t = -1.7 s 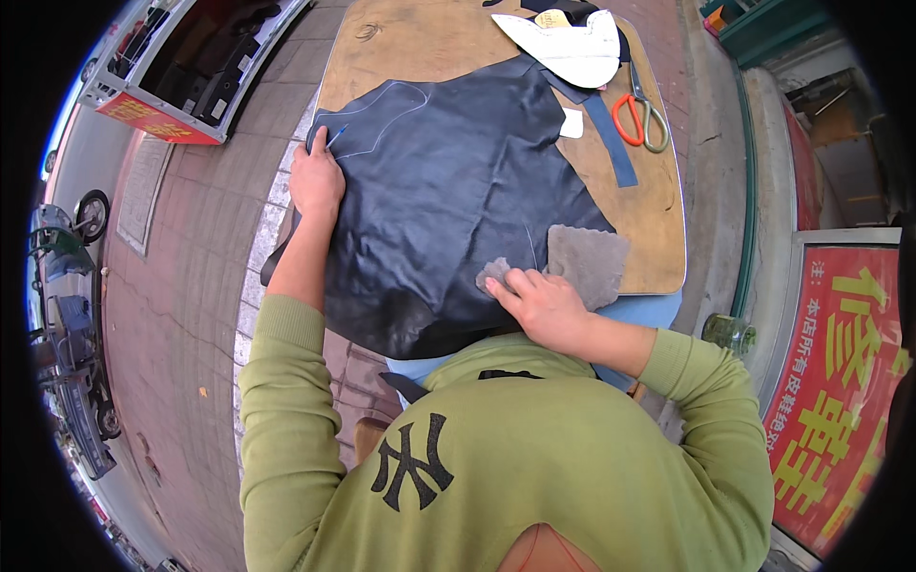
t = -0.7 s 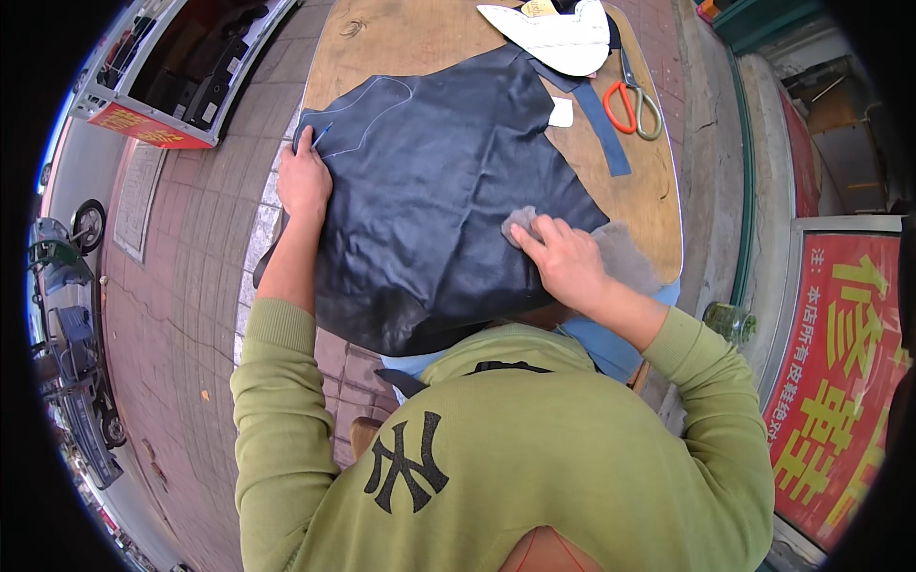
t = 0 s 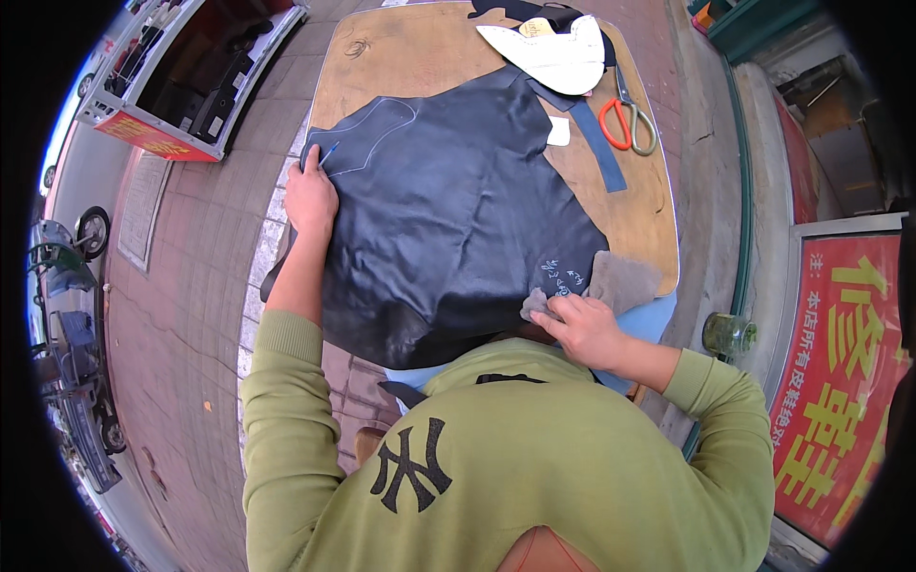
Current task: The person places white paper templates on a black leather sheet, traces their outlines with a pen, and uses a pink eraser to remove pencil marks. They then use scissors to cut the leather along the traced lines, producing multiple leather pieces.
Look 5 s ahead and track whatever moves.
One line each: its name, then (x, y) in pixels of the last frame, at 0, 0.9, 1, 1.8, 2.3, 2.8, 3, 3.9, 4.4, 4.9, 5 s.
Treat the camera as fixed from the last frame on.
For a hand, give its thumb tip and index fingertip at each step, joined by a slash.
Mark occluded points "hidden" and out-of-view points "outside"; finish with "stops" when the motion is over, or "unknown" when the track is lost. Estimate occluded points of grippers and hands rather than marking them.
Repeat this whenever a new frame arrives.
large black leather sheet: (432, 219) (443, 208) (444, 208) (446, 196) stops
gray wiping cloth: (611, 283) (620, 127) (619, 127) (669, 118) stops
large white V-shaped template: (555, 59) (554, 59) (552, 61) (553, 60) (473, 48) (398, 63) stops
curved template, white with red and yellow reverse: (537, 27) (537, 27) (537, 27) (537, 27) (537, 27) (526, 47) (541, 58) (473, 99) (473, 107) stops
thin blue-tipped marking pen: (328, 153) hidden hidden (412, 203) (425, 212) (426, 212) (428, 210) (492, 161) (516, 168) stops
left hand: (316, 166)/(312, 147) (291, 182)/(288, 188) (289, 186)/(287, 193) (398, 198)/(396, 180) (410, 205)/(408, 188) (411, 204)/(409, 186) (412, 203)/(410, 185) (479, 196)/(474, 165) (646, 468)/(704, 449) (475, 144)/(466, 106) (480, 142)/(466, 104)
right hand: (547, 330)/(526, 314) (581, 86)/(600, 83) (580, 87)/(599, 83) (586, 85)/(601, 81) (510, 45)/(514, 41) (516, 66)/(538, 43) (537, 94)/(564, 61) (491, 179)/(478, 152) (498, 159)/(506, 123) stops

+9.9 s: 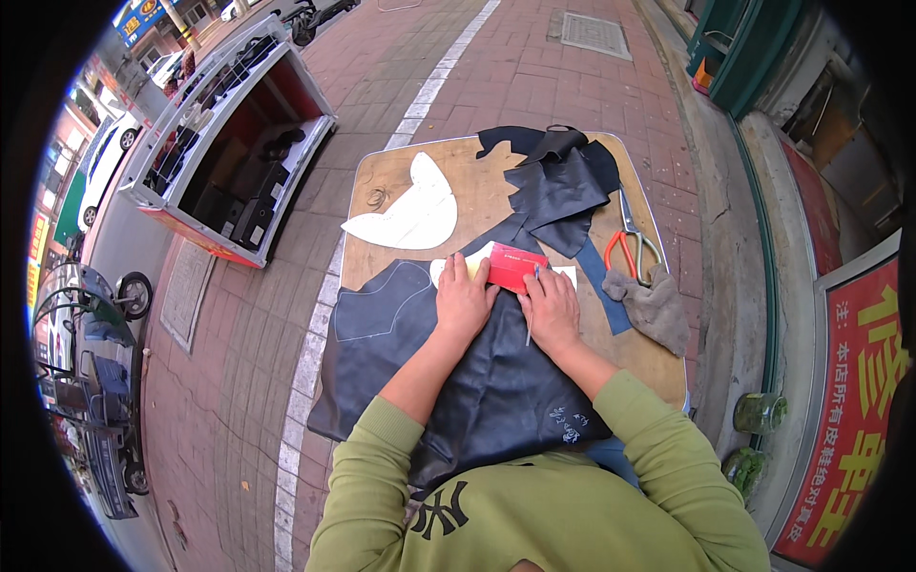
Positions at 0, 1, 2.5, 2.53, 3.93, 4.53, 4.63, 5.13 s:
curved template, white with red and yellow reverse: (497, 266) (493, 264) (485, 263) (486, 263) (487, 267) (485, 272) stops
thin blue-tipped marking pen: (530, 317) (528, 315) (536, 305) (537, 305) (535, 305) (537, 308) (537, 309) (541, 302)
left hand: (494, 287)/(484, 258) (493, 277)/(476, 245) (494, 288)/(477, 266) (493, 288)/(477, 266) (498, 295)/(488, 267) (482, 245)/(467, 245) (482, 250)/(469, 245) (478, 295)/(474, 284)
right hand: (520, 298)/(528, 276) (524, 295)/(528, 273) (528, 283)/(523, 268) (528, 283)/(523, 268) (529, 283)/(527, 271) (529, 285)/(524, 272) (528, 285)/(523, 272) (544, 281)/(538, 251)

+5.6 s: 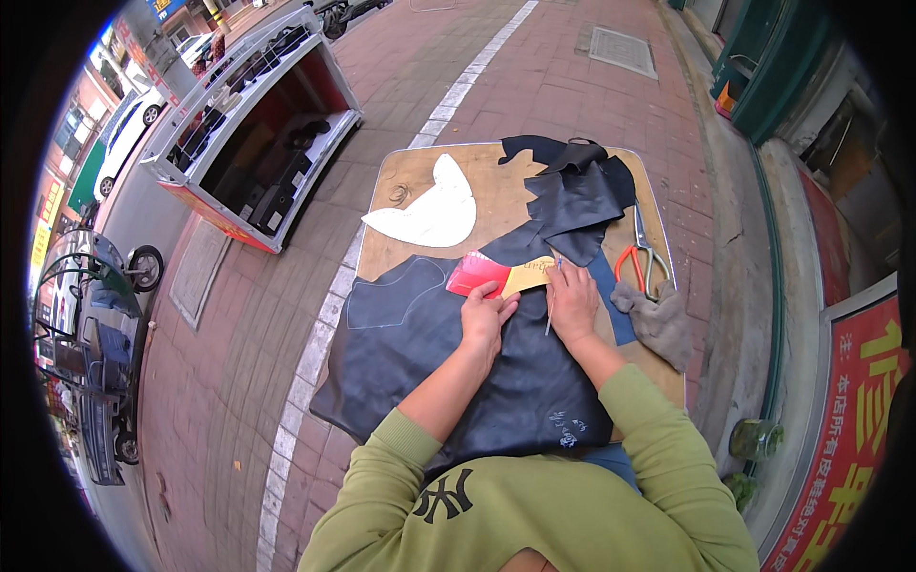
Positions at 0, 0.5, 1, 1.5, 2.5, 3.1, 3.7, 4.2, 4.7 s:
thin blue-tipped marking pen: (550, 309) (549, 311) (548, 307) (546, 313) (532, 329) stops
left hand: (502, 296)/(496, 283) (464, 274)/(442, 253) (454, 281)/(462, 276) (484, 296)/(496, 274) (479, 297)/(492, 275) (478, 296)/(490, 275) (496, 291)/(508, 267) (491, 290)/(509, 266) (498, 288)/(518, 269)
right hand: (552, 285)/(550, 268) (549, 285)/(548, 275) (546, 288)/(550, 266) (544, 290)/(545, 283) (530, 310)/(526, 293) stops

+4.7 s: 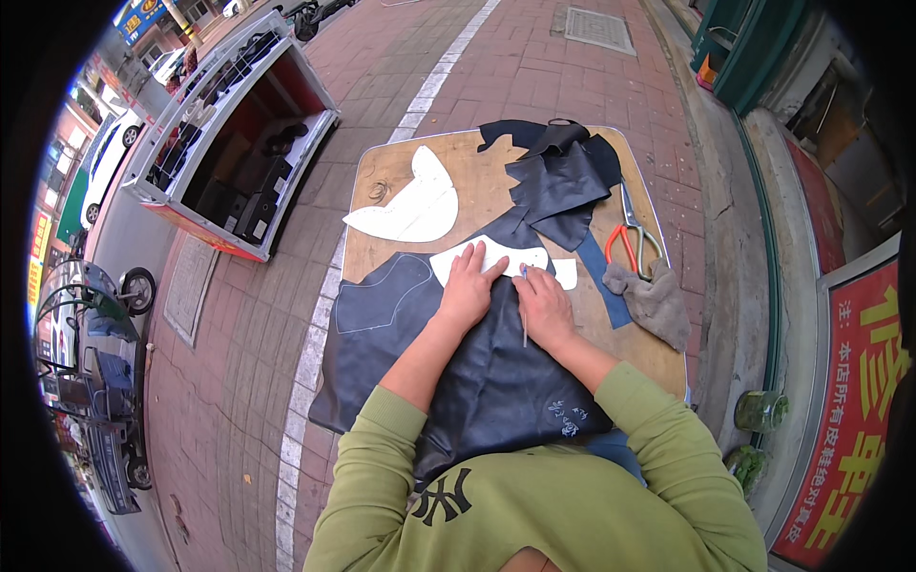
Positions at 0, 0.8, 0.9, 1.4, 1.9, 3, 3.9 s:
thin blue-tipped marking pen: (524, 316) (559, 300) (563, 298) (585, 288) (548, 268) (542, 238) (545, 239)
small white paper piece: (565, 273) (564, 276) (564, 276) (583, 260) (602, 260) stops
left hand: (487, 278)/(505, 257) (528, 288)/(516, 251) (529, 290)/(516, 251) (518, 282)/(517, 255) (512, 280)/(505, 252) (515, 288)/(505, 256) (514, 290)/(504, 260)
right hand: (523, 296)/(517, 279) (566, 285)/(574, 261) (565, 283)/(576, 261) (582, 264)/(584, 248) (540, 257)/(545, 245) stops

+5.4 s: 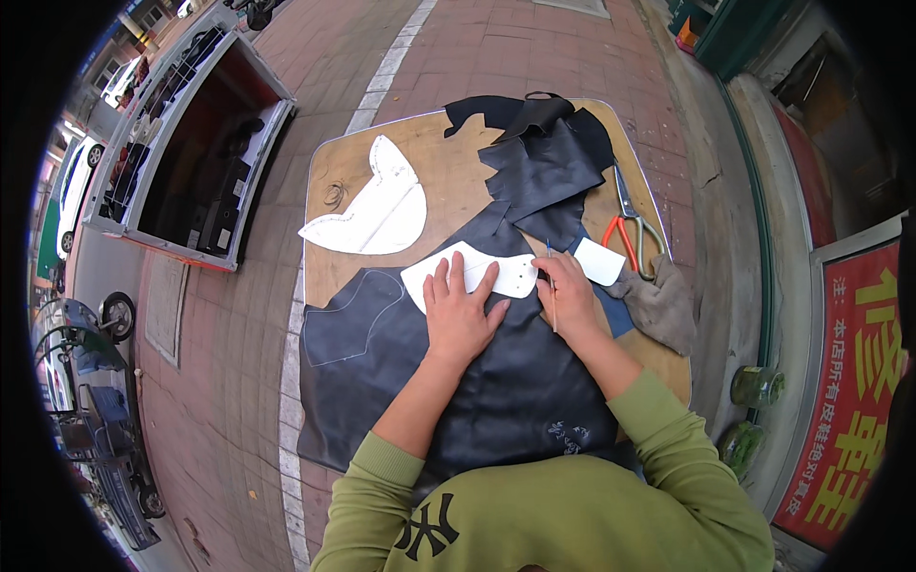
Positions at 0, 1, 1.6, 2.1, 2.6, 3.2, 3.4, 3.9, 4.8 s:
right hand: (543, 280)/(538, 262) (524, 292)/(530, 268) (527, 293)/(531, 278) (526, 293)/(530, 278) (532, 288)/(534, 273) (543, 281)/(537, 270) (542, 281)/(536, 272) (541, 279)/(536, 273) (526, 293)/(524, 288)

